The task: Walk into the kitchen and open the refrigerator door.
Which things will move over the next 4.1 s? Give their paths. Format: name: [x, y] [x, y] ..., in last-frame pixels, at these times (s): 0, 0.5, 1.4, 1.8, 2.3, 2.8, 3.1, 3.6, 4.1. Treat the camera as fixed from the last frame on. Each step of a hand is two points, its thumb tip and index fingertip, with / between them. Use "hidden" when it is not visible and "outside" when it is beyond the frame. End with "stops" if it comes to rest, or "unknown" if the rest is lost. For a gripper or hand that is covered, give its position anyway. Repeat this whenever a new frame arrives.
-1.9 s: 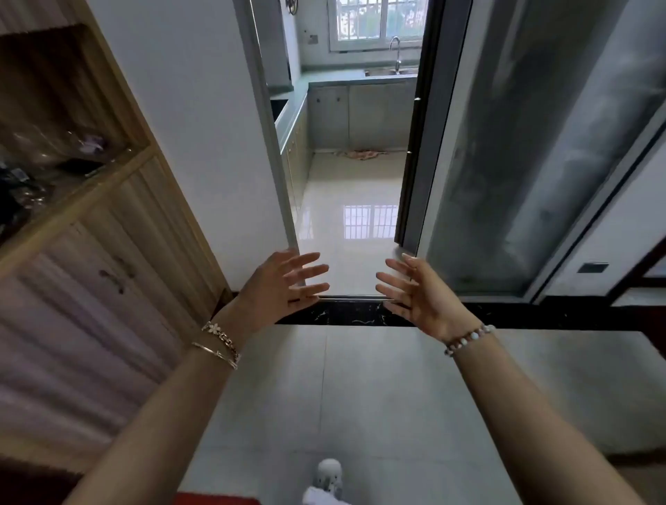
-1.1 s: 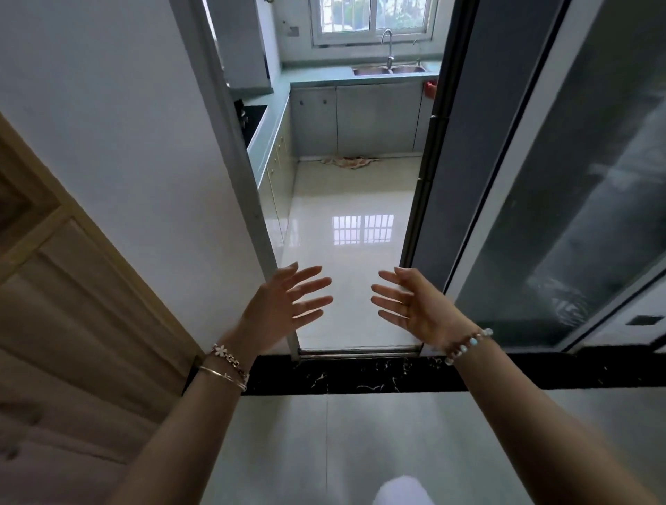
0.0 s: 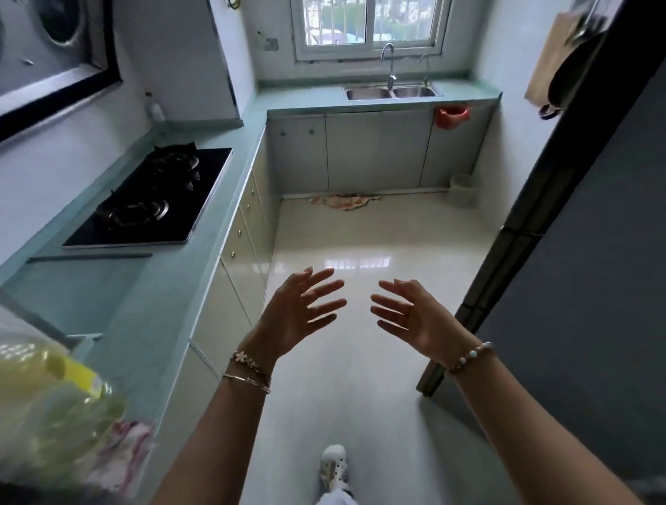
upper refrigerator door: [585, 120] [585, 120] [585, 120] [585, 120] [585, 120] [585, 120] [585, 120] [585, 120] outside
left hand: [314, 265]/[333, 265] [306, 171]/[320, 177] [374, 96]/[382, 102] [407, 80]/[414, 87] [478, 78]/[483, 85] [560, 87]/[562, 97] [600, 95]/[598, 106] [617, 78]/[611, 82] outside
right hand: [389, 278]/[375, 280] [363, 177]/[354, 180] [407, 110]/[399, 112] [435, 91]/[430, 92] [501, 90]/[498, 89] [564, 100]/[562, 101] [592, 109]/[593, 111] [614, 58]/[619, 60] outside

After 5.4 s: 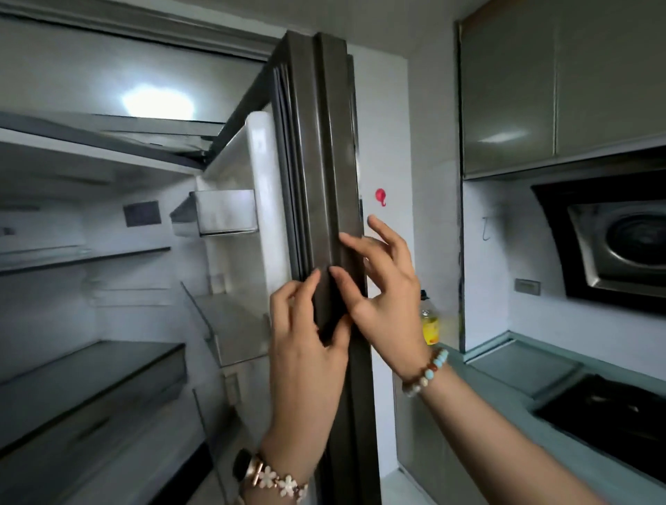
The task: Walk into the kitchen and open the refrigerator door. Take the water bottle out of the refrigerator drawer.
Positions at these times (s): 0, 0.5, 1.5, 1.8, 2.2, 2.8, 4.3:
upper refrigerator door: [286, 281] [328, 274] [292, 267] [283, 269] [254, 350] stops
left hand: [349, 321]/[325, 275] [400, 322]/[403, 300] [402, 283]/[396, 273] [398, 284]/[395, 271] [421, 239]/[415, 234] [299, 282]/[286, 276] [35, 418]/[61, 408]
right hand: [344, 269]/[348, 237] [429, 242]/[434, 220] [395, 233]/[396, 219] [392, 233]/[395, 219] [420, 208]/[418, 199] [319, 259]/[303, 257] [121, 394]/[126, 409]

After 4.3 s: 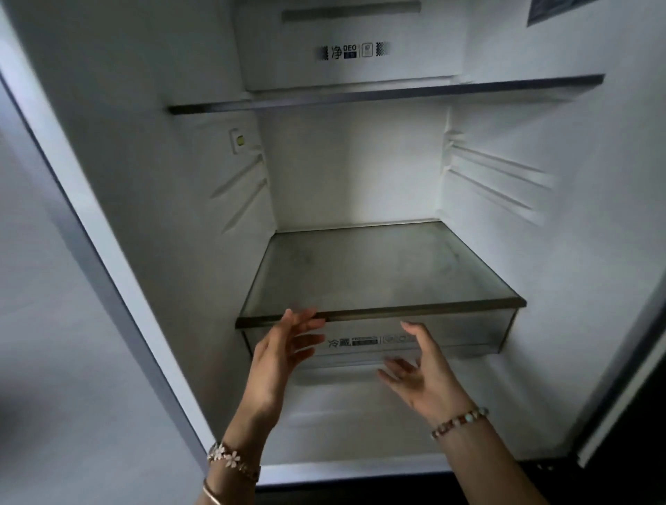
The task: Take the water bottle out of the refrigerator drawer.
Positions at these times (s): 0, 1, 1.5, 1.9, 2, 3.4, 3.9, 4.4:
clear plastic refrigerator drawer: [377, 338] [394, 425] [396, 433] stops
clear water bottle with red cap: hidden [307, 435] [307, 435] [307, 435] [307, 435] [341, 444] [342, 374] [288, 346]
left hand: [287, 311]/[318, 311] [300, 415]/[303, 413] [302, 423]/[307, 417] [302, 423]/[305, 417] [301, 422]/[306, 417] [294, 388]/[294, 384] [333, 285]/[328, 255] [318, 175]/[336, 187]
right hand: [395, 325]/[402, 338] [420, 417]/[405, 424] [426, 422]/[417, 421] [419, 417]/[411, 417] [416, 417]/[409, 418] [395, 372]/[397, 364] [369, 394]/[365, 352] [315, 393]/[321, 327]

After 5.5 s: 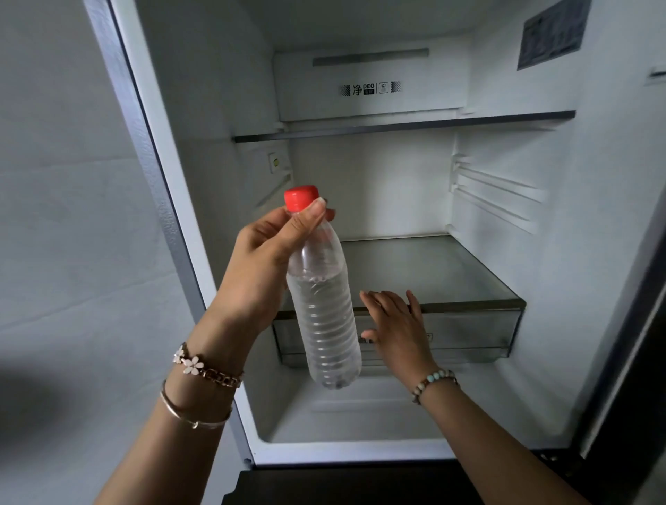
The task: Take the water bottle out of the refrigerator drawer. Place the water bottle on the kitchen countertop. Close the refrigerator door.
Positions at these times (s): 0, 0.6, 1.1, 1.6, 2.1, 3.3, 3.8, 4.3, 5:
clear water bottle with red cap: [322, 292] [321, 284] [246, 319] hidden hidden hidden hidden hidden hidden
left hand: [322, 211]/[334, 215] [318, 198]/[332, 205] [235, 214]/[245, 206] unknown
right hand: [363, 332]/[365, 290] [345, 332]/[319, 338] [281, 375]/[235, 415] unknown

